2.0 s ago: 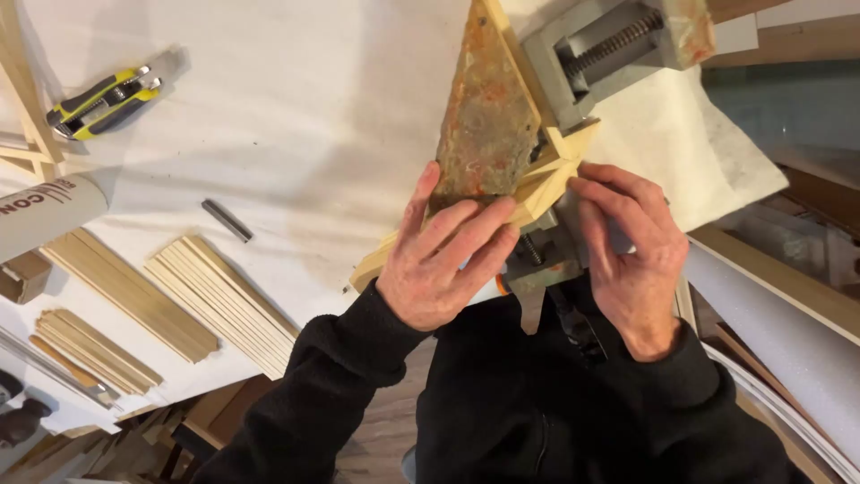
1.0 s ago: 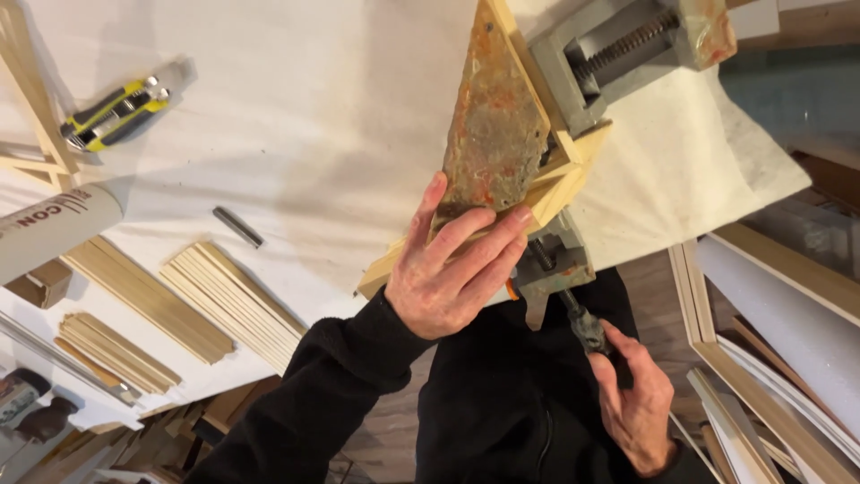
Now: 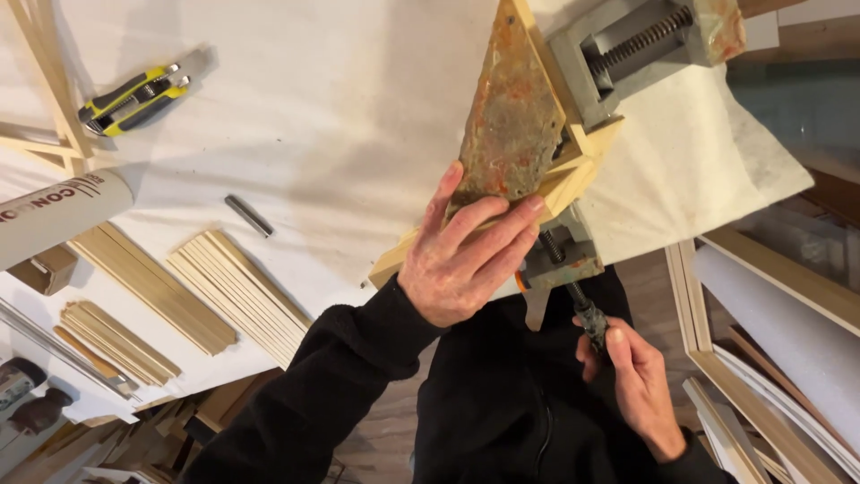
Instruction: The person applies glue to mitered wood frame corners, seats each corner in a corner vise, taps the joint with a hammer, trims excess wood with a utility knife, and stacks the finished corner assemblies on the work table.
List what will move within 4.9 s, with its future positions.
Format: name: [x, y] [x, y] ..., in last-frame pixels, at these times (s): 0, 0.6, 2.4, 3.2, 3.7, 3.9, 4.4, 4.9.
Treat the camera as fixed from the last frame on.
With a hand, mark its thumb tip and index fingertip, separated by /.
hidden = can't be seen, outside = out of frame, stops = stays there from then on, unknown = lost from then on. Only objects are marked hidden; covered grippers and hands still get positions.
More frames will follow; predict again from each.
rusty triangular metal plate: [512, 114] [628, 85] stops
L-shaped wooden frame corner: [580, 142] [699, 100] stops
black vise screw handle: [594, 327] [633, 336] [686, 301] [669, 289] [675, 295] [679, 298] [677, 295] [685, 286]
left hand: [515, 248]/[529, 224] [648, 354]/[619, 334] [719, 278]/[710, 311] [703, 265]/[707, 296] [708, 259]/[713, 287] [712, 259]/[714, 290] [711, 258]/[716, 287] [713, 253]/[717, 282]
right hand: [613, 333]/[578, 327] outside outside [787, 146]/[721, 113] [713, 122]/[759, 102] [726, 106]/[761, 92] outside/[844, 94] outside

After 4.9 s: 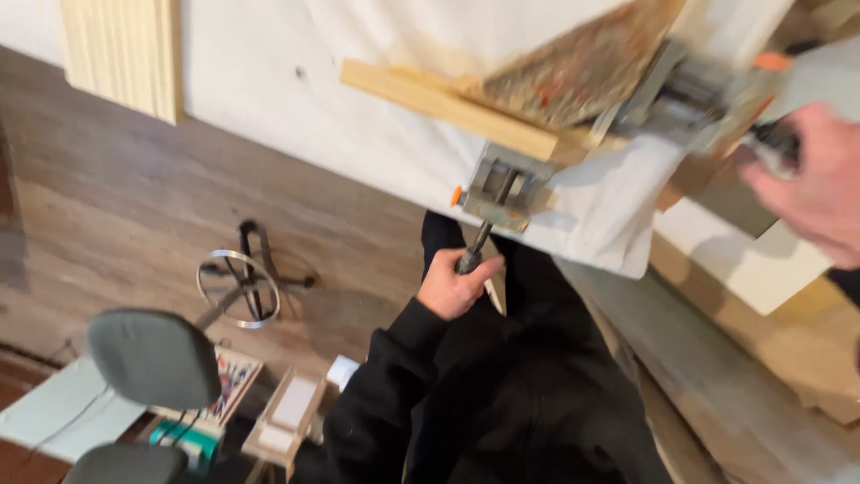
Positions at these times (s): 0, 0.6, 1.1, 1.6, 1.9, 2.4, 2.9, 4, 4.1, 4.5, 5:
small metal V-nail: [298, 73] [298, 73] [298, 73] [298, 73] [275, 86] [228, 114] [185, 128] [178, 166] [179, 167] [195, 177] [202, 178]
black vise screw handle: [779, 141] [741, 144] [741, 134] hidden hidden hidden hidden hidden hidden hidden hidden
left hand: [497, 261]/[482, 283] [478, 255]/[463, 269] [496, 246]/[474, 252] [309, 110]/[299, 88] [319, 85]/[316, 75] [255, 130]/[267, 116] [199, 139]/[208, 127] [174, 167]/[204, 171] [174, 167]/[202, 172] [183, 176]/[211, 180] [202, 173]/[233, 179]
right hand: [736, 160]/[776, 136] [715, 165]/[742, 169] [713, 157]/[742, 152] unknown

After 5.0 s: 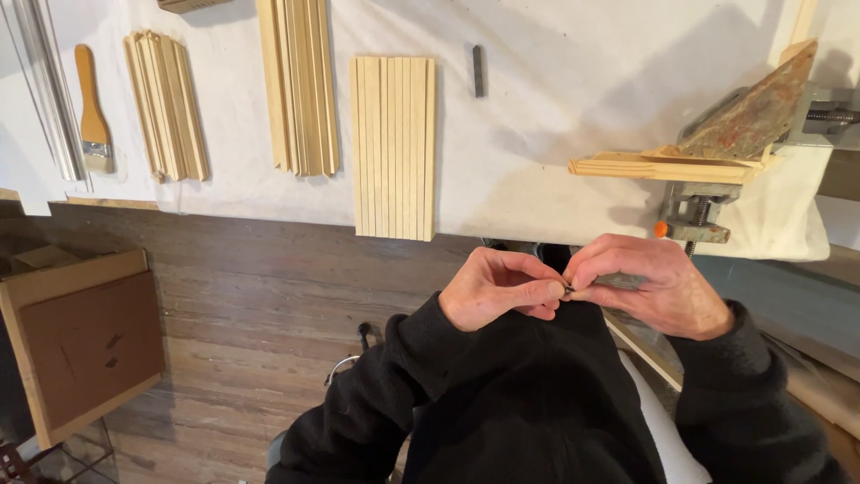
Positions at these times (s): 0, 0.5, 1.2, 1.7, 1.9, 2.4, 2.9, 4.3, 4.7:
small metal V-nail: [567, 288] [576, 267] [607, 240] [579, 255] [578, 265] [573, 296] hidden outside hidden
left hand: [549, 284]/[560, 283] [545, 272]/[550, 272] [516, 210]/[524, 187] [573, 282]/[584, 261] [571, 295]/[575, 280] [559, 313]/[552, 305] [416, 288]/[409, 298] outside [800, 176]/[812, 163]
right hand: [580, 298]/[580, 280] [586, 281]/[587, 265] [619, 239]/[605, 249] [600, 262]/[594, 281] [598, 273]/[593, 292] [590, 303]/[578, 315] [628, 321]/[607, 325] outside unknown

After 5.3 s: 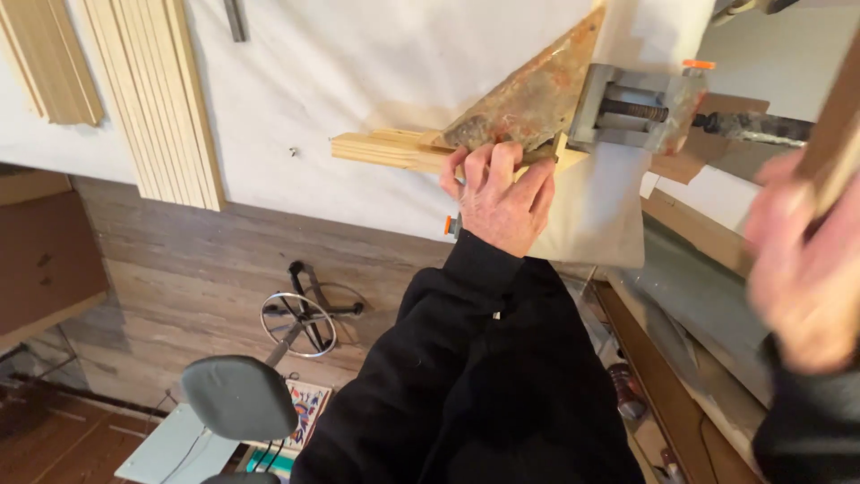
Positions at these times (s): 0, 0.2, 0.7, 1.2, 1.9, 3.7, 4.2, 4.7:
wooden-handled hammer: [833, 128] [685, 206] [633, 233] [625, 232] [614, 233] [712, 321] [646, 299] [655, 247]
left hand: [549, 175]/[549, 166] [547, 172]/[544, 168] [545, 169]/[542, 163] [547, 169]/[541, 167] [548, 171]/[543, 167] [542, 178]/[526, 106] stops
right hand: [798, 188]/[777, 181] [674, 289]/[672, 286] [639, 323]/[647, 305] [636, 323]/[645, 306] [630, 325]/[640, 306] [683, 419]/[681, 396] [629, 390]/[639, 381] [624, 334]/[633, 336]

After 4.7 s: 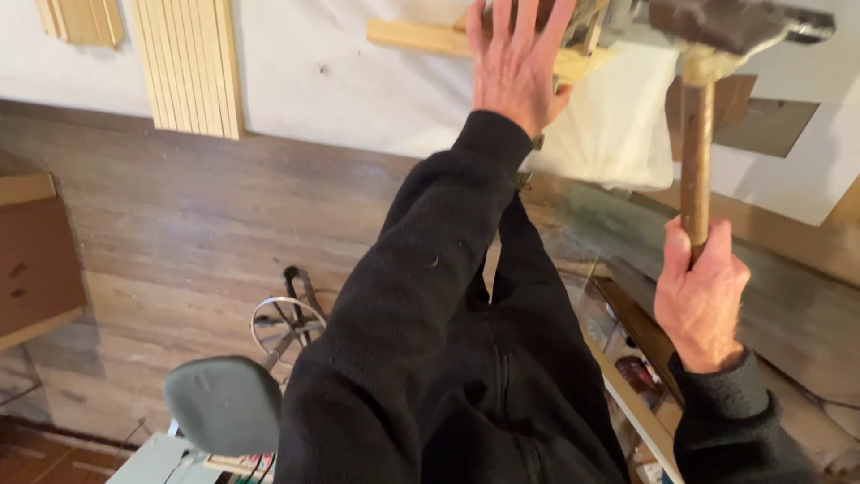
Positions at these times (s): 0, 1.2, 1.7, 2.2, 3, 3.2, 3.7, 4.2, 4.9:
wooden-handled hammer: [697, 128] [654, 127] [807, 116] outside outside stops
black vise screw handle: hidden hidden hidden [512, 206] [502, 222] [504, 222] [511, 239] [519, 244] [521, 243]
black vise screw handle: [800, 24] [800, 24] [800, 24] [800, 24] [739, 47] [727, 41] [787, 53] [819, 11] outside
left hand: [562, 89]/outside [567, 93]/outside [574, 91]/outside [539, 213]/[496, 192] [523, 218]/[516, 237] [536, 224]/[521, 244] [527, 237]/[508, 230] [504, 225]/[538, 247] [503, 236]/[537, 232]
right hand: [671, 227]/[678, 234] [666, 217]/[685, 236] [769, 216]/[759, 229] outside [739, 45]/[763, 43] [716, 58]/[735, 42] [800, 34]/[784, 80] [816, 33]/[817, 3] [799, 46]/[827, 37]

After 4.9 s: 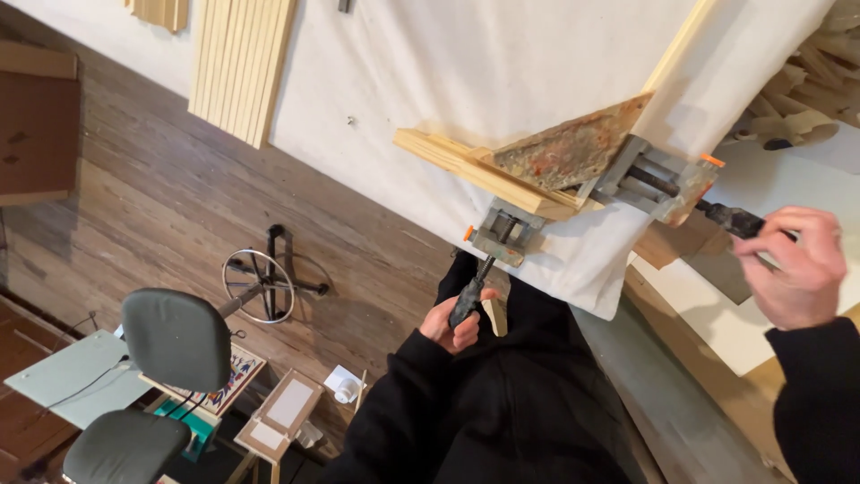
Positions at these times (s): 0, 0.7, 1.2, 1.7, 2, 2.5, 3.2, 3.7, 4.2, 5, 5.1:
rusty triangular metal plate: [575, 148] [568, 142] [531, 80] [503, 89] stops
L-shaped wooden frame corner: [580, 200] [580, 200] [580, 200] [582, 196] [489, 146] outside outside [15, 173] [192, 68] [247, 32] [245, 30]
black vise screw handle: [746, 225] [727, 207] [727, 207] [727, 207] [727, 207] [727, 207] hidden hidden hidden hidden hidden
left hand: [453, 290]/[483, 298] [549, 203]/[526, 126] [533, 139]/[507, 55] [526, 211]/[542, 152] [374, 214]/[361, 174] outside outside [26, 235]/outside [175, 142]/[162, 130] [218, 122]/[208, 112] [216, 120]/[204, 109]
right hand: [733, 241]/[753, 246] [768, 207]/[786, 213] [647, 104]/[668, 101] [646, 70]/[658, 55] [587, 142]/[573, 156] [49, 319]/[27, 267] outside [6, 195]/[33, 194] [97, 43]/[130, 65] [177, 83]/[172, 104] [180, 87]/[173, 106]

